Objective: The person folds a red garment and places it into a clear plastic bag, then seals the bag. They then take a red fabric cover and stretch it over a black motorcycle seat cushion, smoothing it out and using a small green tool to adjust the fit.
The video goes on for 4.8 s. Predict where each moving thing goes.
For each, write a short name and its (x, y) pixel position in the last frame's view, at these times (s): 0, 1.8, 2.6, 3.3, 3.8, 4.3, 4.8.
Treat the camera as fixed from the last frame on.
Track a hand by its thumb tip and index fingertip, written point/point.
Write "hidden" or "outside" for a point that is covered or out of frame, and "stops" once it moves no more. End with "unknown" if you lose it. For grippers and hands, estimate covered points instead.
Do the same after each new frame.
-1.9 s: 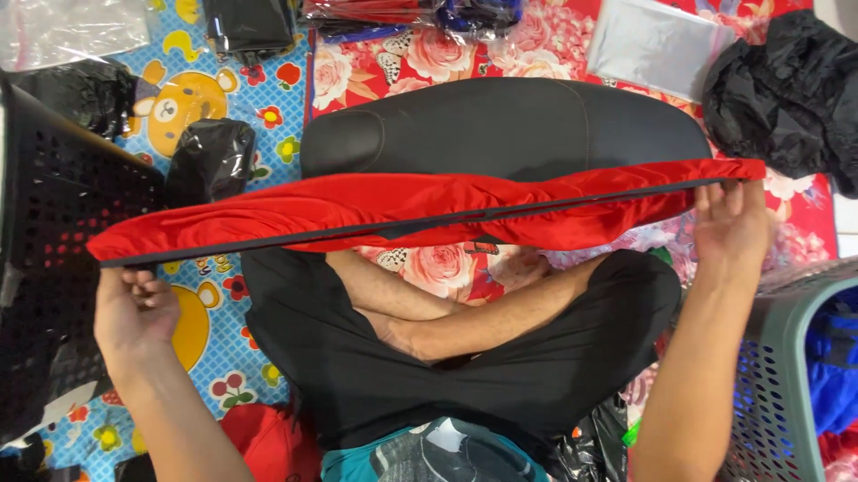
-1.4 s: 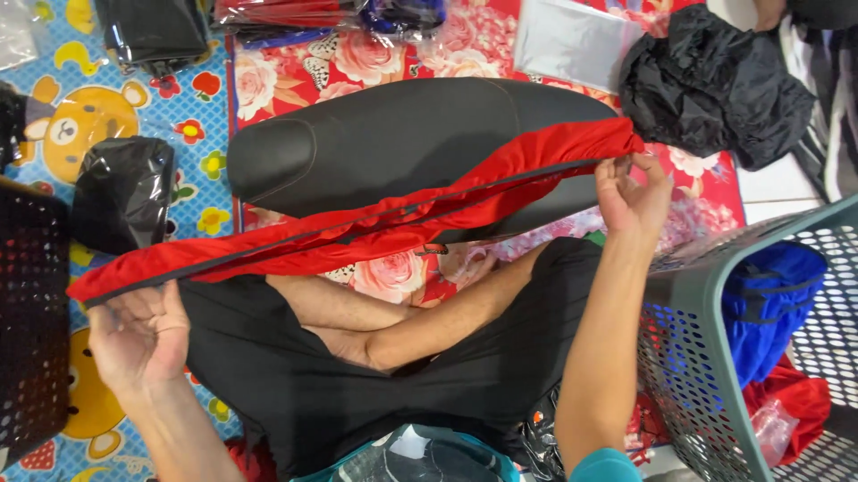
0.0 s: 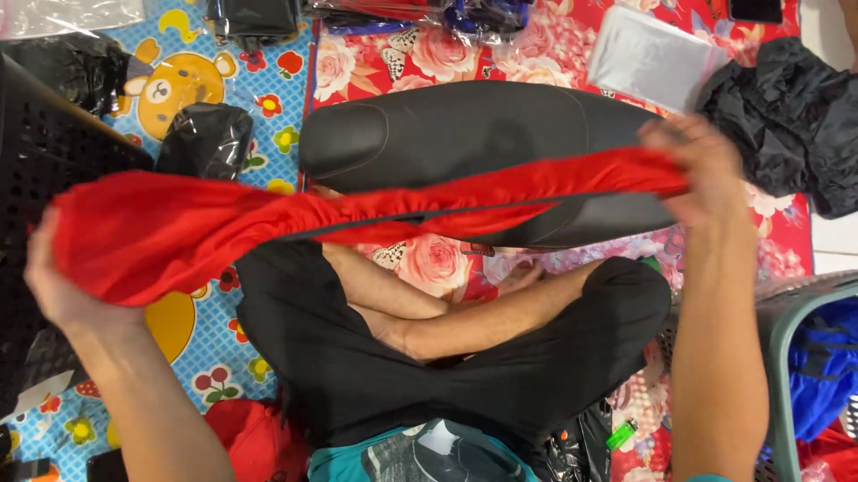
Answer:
red fabric seat cover: (369, 214) (400, 244) (472, 202) (479, 179) (478, 176) (470, 174) (483, 148)
right hand: (659, 147)/(670, 124) (659, 261)/(648, 252) (680, 145)/(682, 149) (684, 151)/(688, 154) (678, 188)/(696, 192) (671, 229)/(666, 230) (696, 190)/(670, 205)

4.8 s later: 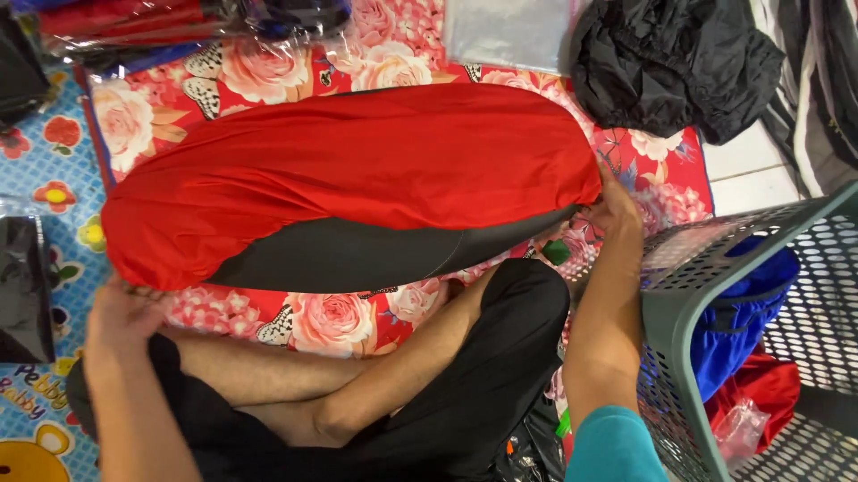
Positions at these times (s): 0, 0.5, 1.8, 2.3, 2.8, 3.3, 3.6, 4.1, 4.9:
red fabric seat cover: (362, 163) (352, 157) (356, 162) (356, 180) (371, 179) (371, 180) (350, 182) (330, 191) (363, 167)
left hand: (126, 265)/(141, 259) (139, 277)/(170, 260) (278, 249)/(275, 254) (297, 283)/(307, 274) (305, 287)/(313, 280) (316, 290)/(311, 291) (282, 290)/(301, 289) (165, 305)/(173, 288) (221, 238)/(227, 244)
right hand: (596, 156)/(577, 172) (589, 189)/(594, 191) (585, 188)/(587, 190) (580, 179)/(592, 181) (583, 182)/(581, 175) (612, 169)/(621, 170) (346, 277)/(338, 268) (306, 287)/(304, 282) (300, 288)/(309, 290)

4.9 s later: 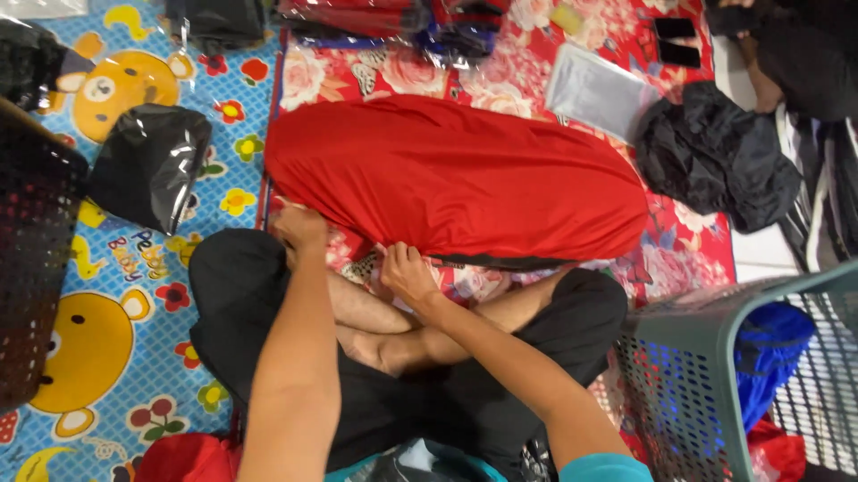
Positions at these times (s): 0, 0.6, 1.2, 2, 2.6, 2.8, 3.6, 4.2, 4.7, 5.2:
left hand: (299, 210)/(301, 217) (382, 211)/(367, 226) (373, 232)/(374, 255) (377, 239)/(388, 239) (410, 236)/(410, 240) (400, 251)/(394, 256) (410, 259)/(400, 260) (408, 249)/(402, 246) (397, 239)/(389, 235) (383, 229)/(394, 233)
right hand: (388, 255)/(392, 260) (399, 248)/(399, 245) (402, 258)/(400, 257) (496, 252)/(495, 252) (485, 264)/(482, 275) (488, 267)/(484, 276) (490, 267)/(490, 275) (481, 265)/(489, 267) (473, 261)/(483, 271) (475, 260)/(485, 268)

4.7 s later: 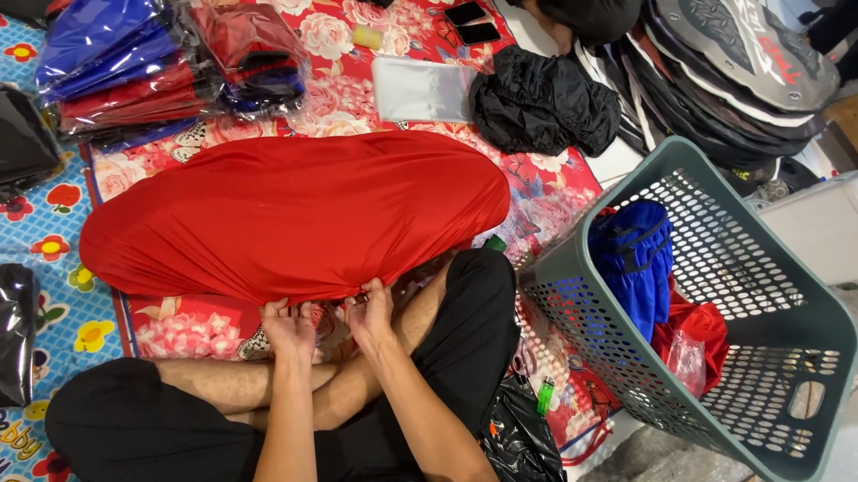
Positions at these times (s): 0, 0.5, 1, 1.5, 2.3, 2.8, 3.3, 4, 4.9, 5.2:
red fabric seat cover: (298, 214) (300, 211) (298, 212) (299, 216) (304, 222) (314, 228) (325, 226) (329, 217) (299, 227) (293, 230)
small green tool: (495, 244) (495, 244) (495, 244) (495, 244) (495, 244) (495, 244) (495, 244) (495, 244) (502, 227) (359, 215)
left hand: (285, 296)/(277, 295) (259, 294)/(275, 292) (260, 293)/(271, 289) (273, 295)/(283, 298) (287, 315)/(283, 320) (309, 306)/(314, 286) (336, 304)/(341, 297) (339, 312)/(339, 308) (334, 308)/(331, 311) (329, 303)/(331, 310)
right hand: (362, 281)/(376, 285) (356, 279)/(371, 282) (355, 284)/(368, 287) (360, 282)/(370, 285) (361, 288)/(369, 294) (365, 295)/(390, 304) (368, 296)/(377, 301) (517, 258)/(512, 266) (505, 228)/(502, 215) (352, 222)/(357, 206)

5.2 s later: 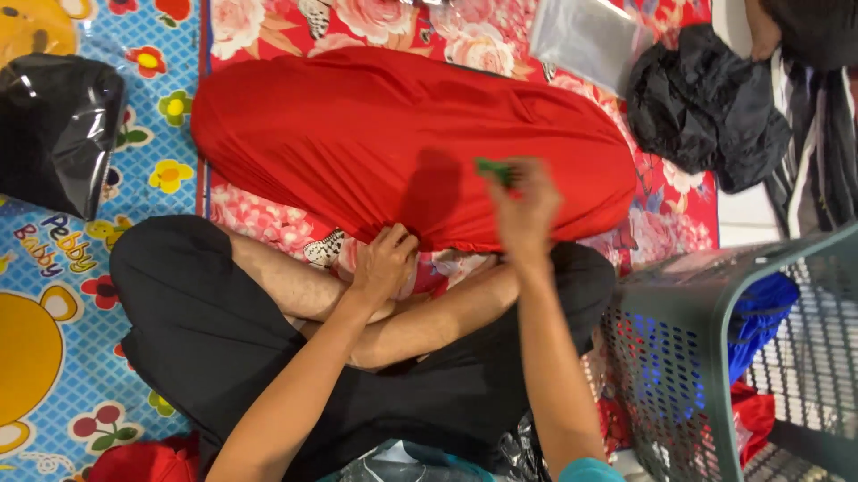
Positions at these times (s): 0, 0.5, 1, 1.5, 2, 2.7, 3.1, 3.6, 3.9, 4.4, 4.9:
red fabric seat cover: (413, 147) (398, 146) (395, 145) (398, 146) (395, 146) (405, 149) (407, 147) (427, 157) stops
small green tool: (496, 171) (393, 162) (382, 164) (390, 169) (381, 160) (406, 145) (381, 163) (409, 184) (416, 155) (374, 163) (379, 83)
left hand: (412, 241)/(411, 248) (415, 244)/(421, 229) (414, 248)/(419, 239) (415, 250)/(419, 240) (411, 243)/(414, 242) (407, 243)/(411, 236) (407, 247)/(408, 240) (408, 248)/(407, 245) (406, 250)/(403, 249) (397, 257)/(397, 257) (403, 251)/(407, 247)
right hand: (486, 176)/(504, 163) (397, 172)/(389, 159) (387, 174)/(378, 164) (392, 180)/(383, 170) (383, 172)/(376, 161) (405, 157)/(400, 147) (381, 175)/(374, 165) (412, 189)/(408, 180) (416, 168)/(417, 157) (375, 174)/(378, 163) (375, 93)/(373, 86)

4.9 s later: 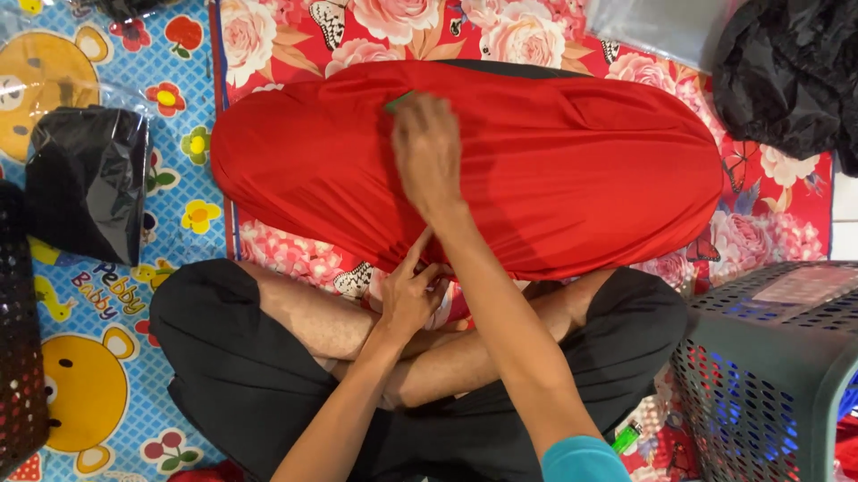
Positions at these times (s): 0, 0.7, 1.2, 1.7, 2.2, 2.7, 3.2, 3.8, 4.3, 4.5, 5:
red fabric seat cover: (465, 167) (467, 166) (476, 172) (486, 177) (489, 169) (491, 168) (488, 167) (488, 170) (467, 162) (465, 165) (468, 155)
small green tool: (401, 103) (357, 162) (427, 241) (427, 240) (424, 236) (425, 232) (423, 230) (455, 203) (447, 224) (437, 230) (423, 230)
left hand: (443, 275)/(446, 271) (443, 272)/(445, 270) (440, 279)/(435, 272) (440, 283)/(435, 284) (441, 285)/(434, 280) (440, 280)/(433, 274) (442, 278)/(433, 272) (443, 274)/(445, 270) (447, 274)/(445, 260) (442, 271)/(438, 259) (439, 270)/(435, 258)
right hand: (397, 117)/(394, 110) (371, 170)/(357, 167) (437, 241)/(430, 229) (431, 246)/(425, 233) (429, 245)/(424, 232) (430, 240)/(426, 228) (427, 240)/(421, 224) (451, 204)/(449, 191) (446, 231)/(447, 222) (439, 239)/(442, 231) (429, 240)/(433, 231)

